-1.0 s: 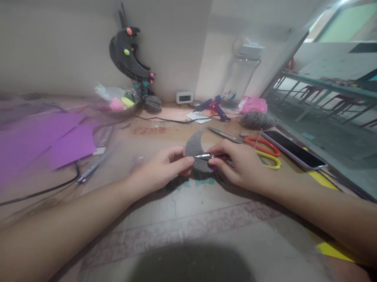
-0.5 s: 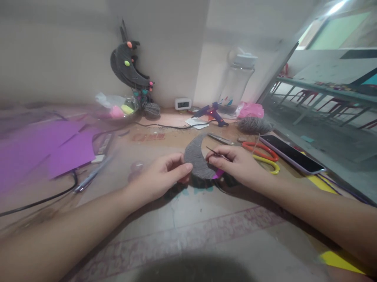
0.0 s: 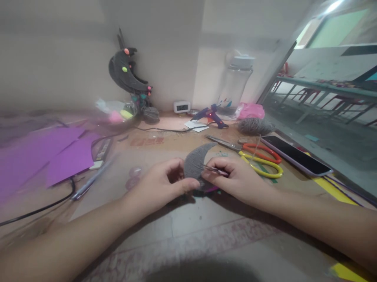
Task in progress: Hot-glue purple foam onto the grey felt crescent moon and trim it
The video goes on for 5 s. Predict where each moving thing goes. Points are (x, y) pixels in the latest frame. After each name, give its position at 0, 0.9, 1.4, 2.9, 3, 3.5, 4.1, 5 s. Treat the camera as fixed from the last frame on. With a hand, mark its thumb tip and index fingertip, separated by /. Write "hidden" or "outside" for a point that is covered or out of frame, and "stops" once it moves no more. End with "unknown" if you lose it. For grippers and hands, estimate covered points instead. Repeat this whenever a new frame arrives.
grey yarn-wrapped crescent moon with purple tip: (193, 167) (193, 169) (195, 165) (189, 163) stops
small metal thread snips: (216, 170) (215, 170) (216, 163) (203, 174) (203, 174) (203, 174) (203, 174) (207, 166)
left hand: (200, 180)/(194, 178) (188, 161)/(187, 183) (195, 172)/(189, 186) (188, 164)/(178, 181) (188, 164)/(179, 181) (188, 164)/(179, 181) (187, 164)/(178, 181) (187, 163)/(178, 178)
right hand: (201, 175)/(209, 183) (200, 173)/(205, 181) (200, 168)/(205, 176) (203, 176)/(204, 170) (203, 176)/(204, 172) (202, 178)/(205, 173) (201, 181)/(203, 172) (208, 170)/(205, 161)

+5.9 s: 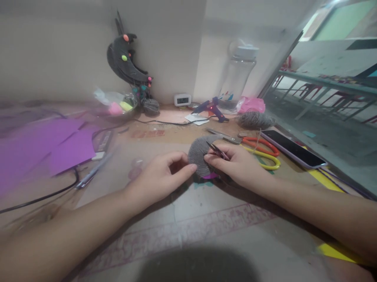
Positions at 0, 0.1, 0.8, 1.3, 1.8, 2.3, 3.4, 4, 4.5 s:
small metal thread snips: (220, 153) (219, 152) (220, 151) (219, 152) (218, 154) (218, 153) (207, 157) (215, 155) (219, 160)
left hand: (197, 166)/(189, 175) (196, 166)/(187, 176) (196, 169)/(191, 178) (193, 156)/(190, 171) (197, 167)/(190, 174) (199, 170)/(194, 172) (197, 166)/(191, 170) (197, 164)/(190, 169) (198, 167)/(193, 171)
right hand: (203, 158)/(212, 165) (203, 158)/(213, 166) (200, 158)/(212, 162) (201, 161)/(212, 164) (202, 160)/(207, 165) (203, 158)/(208, 164) (208, 161)/(199, 153) (209, 159)/(209, 153) (204, 161)/(219, 169)

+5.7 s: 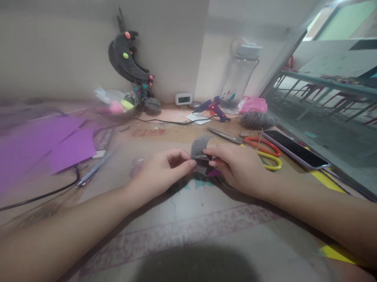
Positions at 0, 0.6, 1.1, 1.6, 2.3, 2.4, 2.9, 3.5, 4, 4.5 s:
small metal thread snips: (207, 157) (208, 159) (207, 158) (209, 160) (209, 159) (209, 159) (209, 161) (211, 158) (220, 156) (221, 150)
right hand: (211, 160)/(205, 156) (211, 160)/(205, 156) (210, 160)/(204, 156) (210, 161)/(205, 158) (208, 161)/(203, 155) (208, 162)/(203, 156) (209, 161)/(202, 157) (211, 159)/(205, 154) (206, 156)/(217, 165) (206, 153)/(216, 164)

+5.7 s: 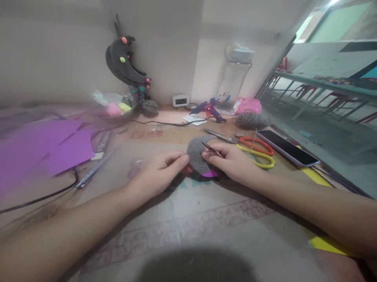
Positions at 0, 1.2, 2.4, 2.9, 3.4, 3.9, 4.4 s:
grey yarn-wrapped crescent moon with purple tip: (195, 156) (191, 150) (191, 153) (192, 154) (191, 157) (192, 157) (189, 147)
small metal thread snips: (214, 151) (204, 158) (203, 159) (202, 160) (202, 160) (202, 161) (216, 148)
left hand: (193, 158)/(191, 172) (193, 162)/(185, 170) (191, 163)/(185, 172) (192, 164)/(186, 172) (193, 165)/(186, 174) (193, 166)/(187, 175) (191, 157)/(184, 167)
right hand: (200, 154)/(208, 164) (206, 159)/(200, 151) (207, 159)/(200, 158) (205, 161)/(198, 156) (203, 162)/(197, 158) (204, 161)/(198, 160) (205, 153)/(205, 153)

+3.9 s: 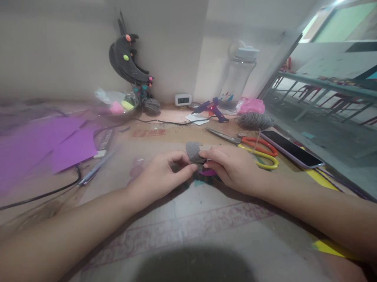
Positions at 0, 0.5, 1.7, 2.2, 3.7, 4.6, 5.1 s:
grey yarn-wrapped crescent moon with purple tip: (195, 157) (192, 146) (195, 154) (197, 154) (193, 152) stops
small metal thread snips: (205, 161) (220, 147) (217, 152) (219, 150) (206, 163) (205, 163) (208, 157)
left hand: (196, 166)/(190, 174) (194, 156)/(187, 166) (196, 159)/(189, 170) (195, 155)/(194, 168) (193, 153)/(184, 167) (194, 154)/(185, 169) (190, 151)/(184, 166)
right hand: (207, 161)/(201, 160) (208, 152)/(208, 152) (200, 160)/(211, 165) (202, 156)/(207, 161) (206, 164)/(202, 160) (207, 164)/(202, 162) (209, 162)/(204, 151)

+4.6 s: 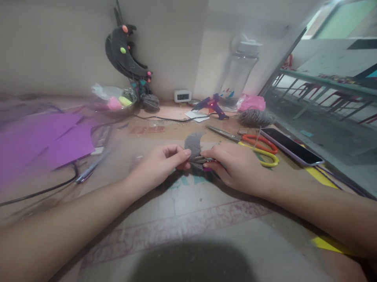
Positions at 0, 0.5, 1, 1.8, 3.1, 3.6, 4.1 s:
grey yarn-wrapped crescent moon with purple tip: (193, 149) (191, 149) (185, 137) (172, 141) (171, 129) (171, 131) hidden
small metal thread snips: (206, 160) (209, 154) (232, 133) (202, 189) (204, 133) stops
dark blue hot glue gun: (211, 104) (211, 104) (211, 104) (211, 104) (211, 104) (230, 95) (239, 142)
left hand: (194, 151)/(185, 166) (190, 148)/(184, 163) (181, 139)/(179, 150) (182, 146)/(185, 140) (177, 136)/(173, 155) (179, 138)/(176, 153) unknown
right hand: (207, 161)/(202, 159) (210, 159)/(204, 148) (218, 134)/(214, 137) (203, 172)/(198, 167) (211, 113)/(214, 107) (220, 107)/(219, 111) (221, 152)/(221, 156)

